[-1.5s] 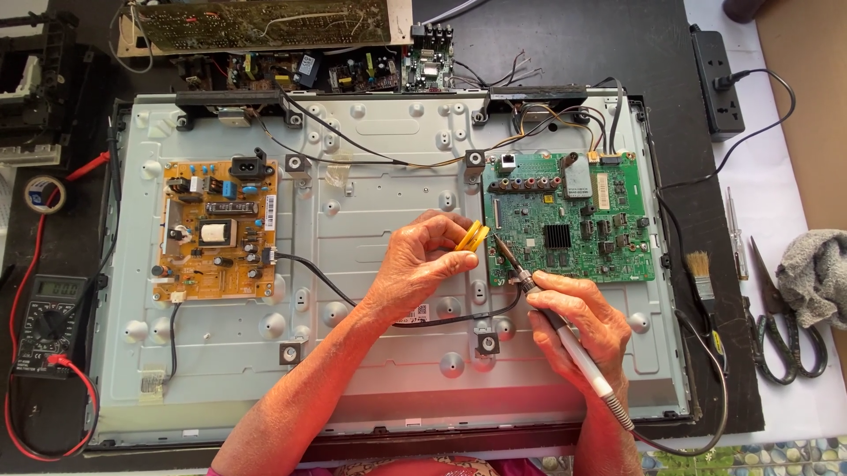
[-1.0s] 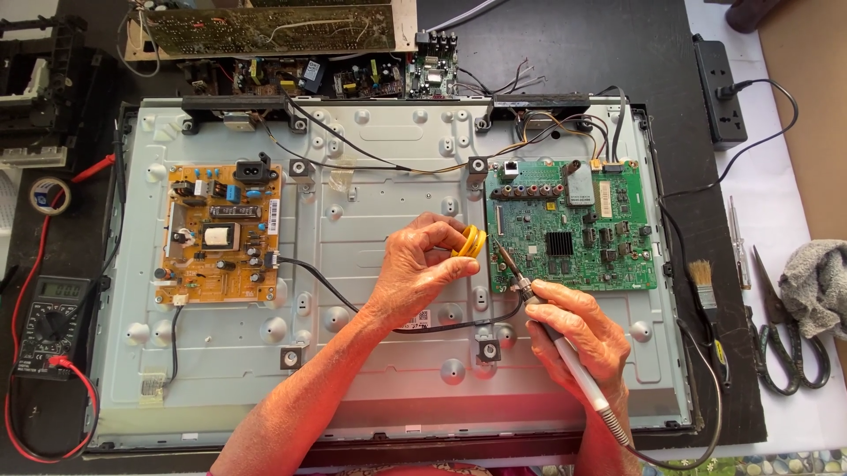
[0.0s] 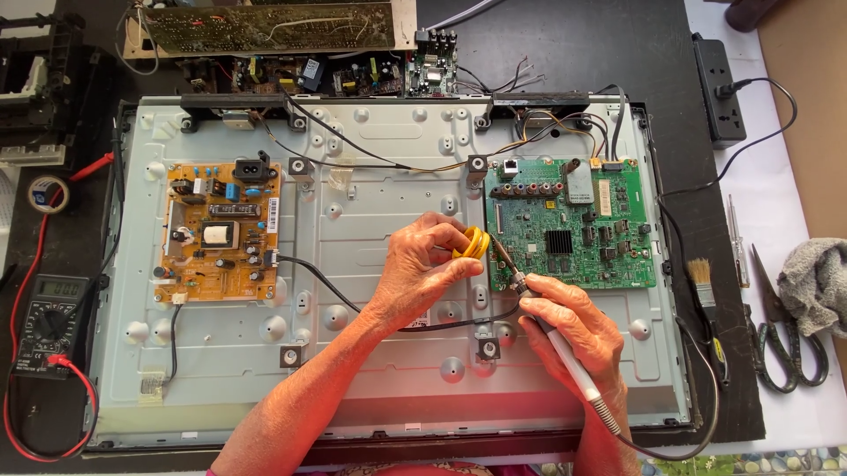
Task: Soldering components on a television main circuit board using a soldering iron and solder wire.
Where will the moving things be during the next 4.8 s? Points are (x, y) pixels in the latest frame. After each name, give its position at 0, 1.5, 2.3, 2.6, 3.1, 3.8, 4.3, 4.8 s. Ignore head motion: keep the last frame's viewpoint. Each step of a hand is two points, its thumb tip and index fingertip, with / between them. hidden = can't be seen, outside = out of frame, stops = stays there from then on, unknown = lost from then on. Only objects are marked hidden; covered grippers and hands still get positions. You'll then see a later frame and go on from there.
yellow solder wire spool: (475, 245) (474, 242) (491, 266) (492, 267) (486, 271) stops
white and grey soldering iron: (555, 336) (552, 334) (613, 338) (663, 334) (643, 332) (633, 340) (629, 340) (624, 341)
left hand: (481, 267)/(471, 258) (482, 263)/(471, 256) (497, 290)/(486, 276) (496, 293)/(489, 281) (488, 296)/(480, 284) (487, 300)/(475, 290) stops
right hand: (524, 318)/(525, 304) (524, 312)/(522, 301) (569, 312)/(586, 307) (614, 311)/(617, 298) (589, 315)/(593, 296) (575, 320)/(584, 305) (572, 324)/(583, 306) (567, 324)/(579, 307)

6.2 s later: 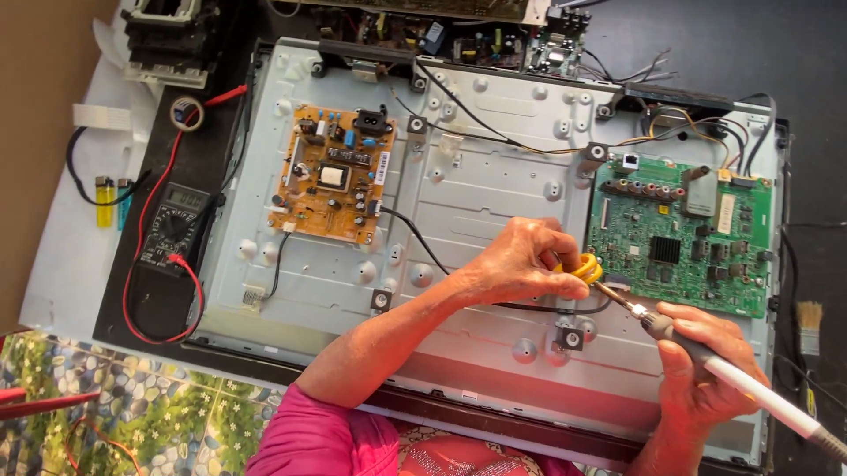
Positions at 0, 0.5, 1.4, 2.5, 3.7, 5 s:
yellow solder wire spool: (586, 270) (586, 269) (583, 269) (588, 262) (608, 256) (608, 256)
white and grey soldering iron: (715, 364) (710, 363) (701, 360) (731, 376) (727, 374) (725, 371)
left hand: (584, 293)/(568, 283) (584, 293)/(568, 285) (581, 294)/(566, 286) (587, 285)/(571, 275) (615, 278)/(596, 264) (614, 280)/(596, 265)

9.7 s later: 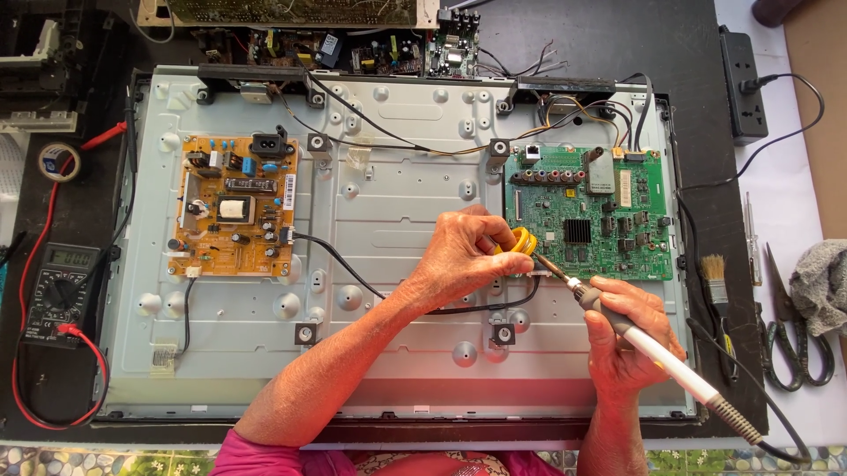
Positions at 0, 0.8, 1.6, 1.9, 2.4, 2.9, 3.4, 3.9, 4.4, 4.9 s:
left hand: (529, 265)/(510, 262) (529, 267)/(511, 263) (531, 257)/(517, 250) (531, 256)/(517, 249) (531, 264)/(515, 257) (530, 265)/(515, 260) (533, 267)/(518, 262) (529, 260)/(515, 259) (527, 251)/(519, 242) (529, 247)/(525, 242)

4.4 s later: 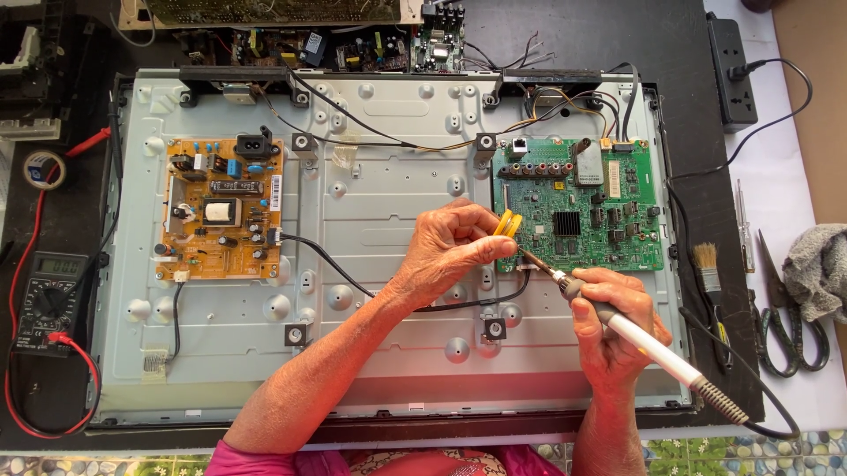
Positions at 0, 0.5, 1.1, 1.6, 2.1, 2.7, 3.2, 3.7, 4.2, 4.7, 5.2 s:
left hand: (513, 245)/(505, 237) (514, 241)/(511, 236) (510, 250)/(488, 247) (512, 251)/(490, 248) (509, 247)/(493, 243) (512, 251)/(495, 246) (510, 247)/(493, 245) (511, 248)/(494, 246) (512, 252)/(495, 248) (512, 255)/(495, 251) (507, 246)/(491, 242)

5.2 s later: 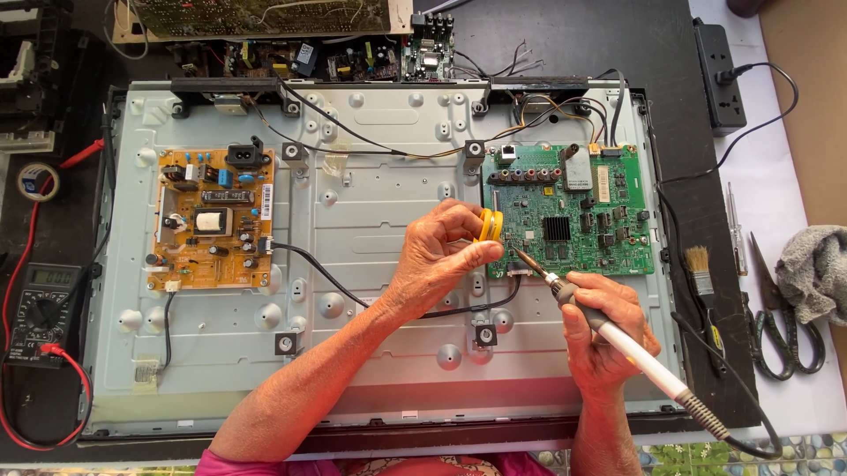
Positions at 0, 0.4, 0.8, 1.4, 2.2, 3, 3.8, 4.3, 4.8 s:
white and grey soldering iron: (619, 341) (610, 336) (606, 335) (608, 334) (611, 337) (611, 336) (608, 338) (600, 335) (596, 335)
right hand: (571, 306)/(584, 297) (565, 305)/(579, 293) (559, 305)/(572, 295) (561, 302)/(574, 293) (561, 303)/(574, 296) (563, 303)/(574, 295) (563, 307)/(578, 298) (553, 306)/(567, 295) (549, 305)/(562, 294)

